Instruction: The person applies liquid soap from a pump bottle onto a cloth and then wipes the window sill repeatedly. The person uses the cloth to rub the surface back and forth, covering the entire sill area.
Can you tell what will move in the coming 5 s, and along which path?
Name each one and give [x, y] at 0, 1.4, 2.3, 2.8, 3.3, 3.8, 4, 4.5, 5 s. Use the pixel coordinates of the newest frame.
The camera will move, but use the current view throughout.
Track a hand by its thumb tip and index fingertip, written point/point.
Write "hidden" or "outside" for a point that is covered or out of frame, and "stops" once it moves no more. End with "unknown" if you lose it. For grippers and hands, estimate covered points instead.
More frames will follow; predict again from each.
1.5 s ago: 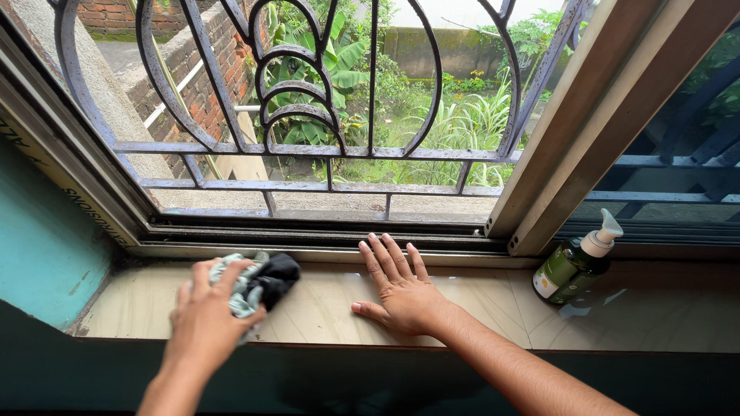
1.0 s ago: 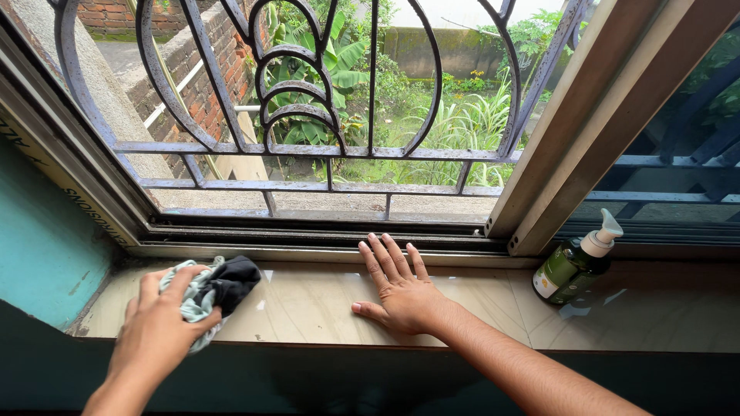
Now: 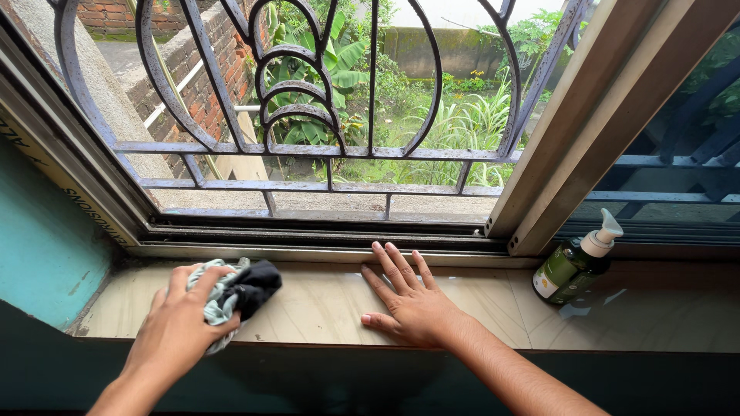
pale green and black cloth: [231, 298] [287, 308] [186, 291] [248, 304] [193, 279] [303, 291] [318, 300] [321, 300] [346, 296]
left hand: [244, 323]/[237, 269] [285, 336]/[298, 283] [193, 319]/[187, 266] [241, 341]/[246, 281] [217, 300]/[184, 257] [341, 295]/[290, 257] [323, 277]/[295, 264] [267, 287]/[277, 291] [255, 300]/[205, 274]

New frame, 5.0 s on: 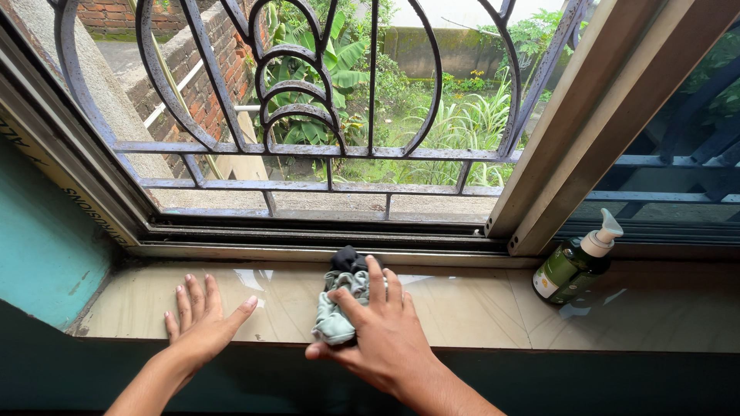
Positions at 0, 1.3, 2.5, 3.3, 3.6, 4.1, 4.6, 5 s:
pale green and black cloth: [346, 297] [329, 304] [329, 299] [334, 307] [351, 296] [318, 298] [328, 289] [346, 306]
left hand: [254, 301]/[204, 275] [262, 308]/[205, 274] [264, 302]/[207, 269] [252, 288]/[204, 268] [271, 278]/[197, 262] [276, 278]/[198, 260] [274, 280]/[204, 257] [274, 282]/[204, 257]
right hand: [317, 351]/[333, 294] [339, 350]/[324, 301] [335, 344]/[324, 295] [358, 351]/[333, 308] [375, 332]/[349, 293] [331, 363]/[311, 298] [342, 331]/[325, 288] [374, 347]/[343, 315]

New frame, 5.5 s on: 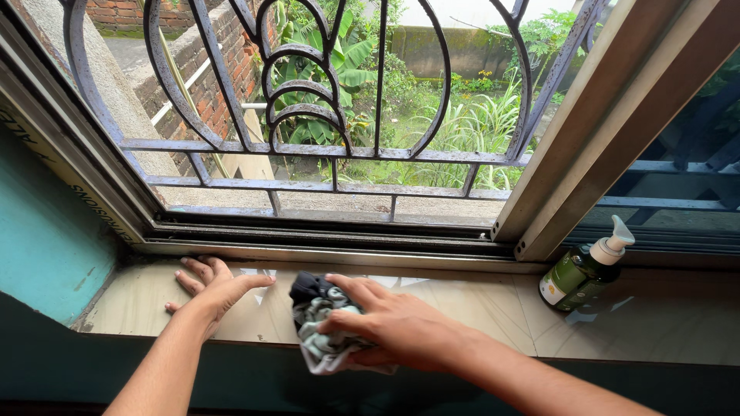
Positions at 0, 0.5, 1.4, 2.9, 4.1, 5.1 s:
pale green and black cloth: [327, 321] [335, 312] [348, 307] [313, 302] [302, 309] [325, 327]
left hand: [276, 281]/[204, 254] [274, 279]/[204, 253] [274, 275]/[204, 252] [275, 277]/[206, 253] [273, 275]/[204, 252] [318, 333]/[285, 256]
right hand: [349, 363]/[326, 328] [359, 355]/[331, 321] [368, 346]/[340, 315] [329, 344]/[309, 310] [321, 349]/[299, 315] [349, 364]/[323, 324]

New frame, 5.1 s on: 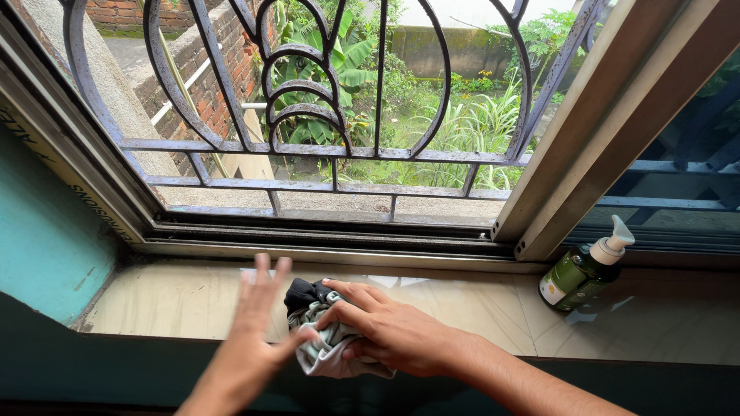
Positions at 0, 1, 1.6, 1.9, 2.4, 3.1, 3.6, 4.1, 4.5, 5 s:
pale green and black cloth: [326, 327] [219, 289] [296, 303] [184, 288] [319, 310] [302, 297] [190, 281] [272, 302] [147, 285] [303, 291]
left hand: [319, 333]/[286, 256] [244, 326]/[233, 266] [313, 339]/[303, 284] [215, 308]/[186, 271] [329, 350]/[321, 294] [318, 330]/[300, 281] [215, 308]/[195, 268] [291, 335]/[275, 286] [170, 305]/[141, 269] [325, 322]/[300, 274]
right hand: [349, 364]/[324, 324] [388, 300]/[380, 279] [387, 303]/[370, 288] [389, 301]/[370, 292] [391, 299]/[370, 297] [392, 297]/[374, 291] [390, 297]/[373, 293] [397, 287]/[378, 285] [386, 300]/[370, 299] [386, 298]/[371, 296]

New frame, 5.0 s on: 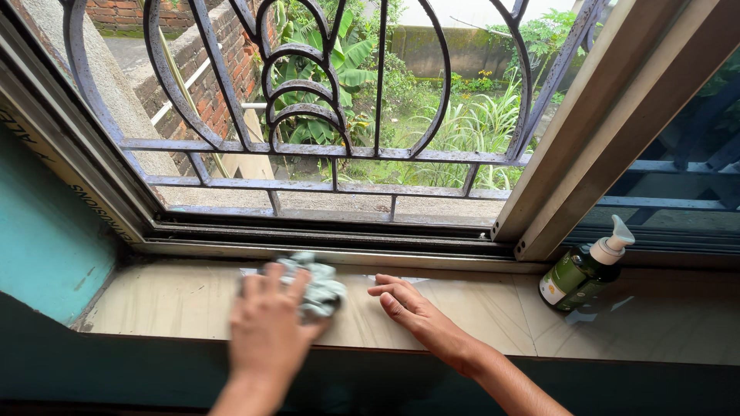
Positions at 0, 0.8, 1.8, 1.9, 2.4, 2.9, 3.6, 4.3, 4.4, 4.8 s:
pale green and black cloth: [302, 290] [261, 285] [321, 301] [322, 301] [173, 291] [215, 294] [279, 292] [341, 293] [339, 295] [393, 308]
left hand: [323, 320]/[299, 273] [287, 320]/[265, 269] [332, 336]/[322, 281] [331, 342]/[324, 287] [202, 317]/[171, 279] [227, 329]/[213, 278] [294, 324]/[277, 273] [297, 287]/[289, 272] [282, 281]/[281, 273] [288, 278]/[216, 265]
right hand: [384, 296]/[369, 295] [389, 292]/[373, 294] [387, 294]/[371, 298] [387, 293]/[371, 298] [387, 292]/[371, 296] [389, 290]/[373, 295] [379, 291]/[370, 288] [326, 341]/[315, 280] [326, 356]/[316, 282] [400, 366]/[372, 304]

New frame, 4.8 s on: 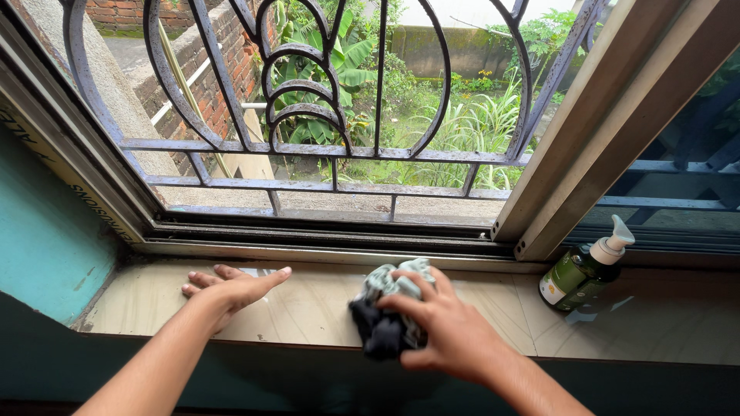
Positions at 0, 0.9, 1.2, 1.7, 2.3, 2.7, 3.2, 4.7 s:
pale green and black cloth: [392, 307] [349, 319] [387, 334] [353, 347] [325, 330] [297, 323] [294, 302] [393, 231]
left hand: [287, 278]/[215, 265] [299, 289]/[215, 264] [299, 290]/[215, 263] [288, 271]/[235, 281] [272, 261]/[235, 277] [274, 259]/[232, 278] [266, 254]/[220, 269] [277, 266]/[235, 255]
right hand: [399, 365]/[372, 304] [371, 378]/[339, 317] [412, 393]/[371, 335] [384, 403]/[340, 352] [350, 384]/[310, 333] [323, 377]/[286, 326] [314, 353]/[282, 301] [381, 269]/[384, 220]

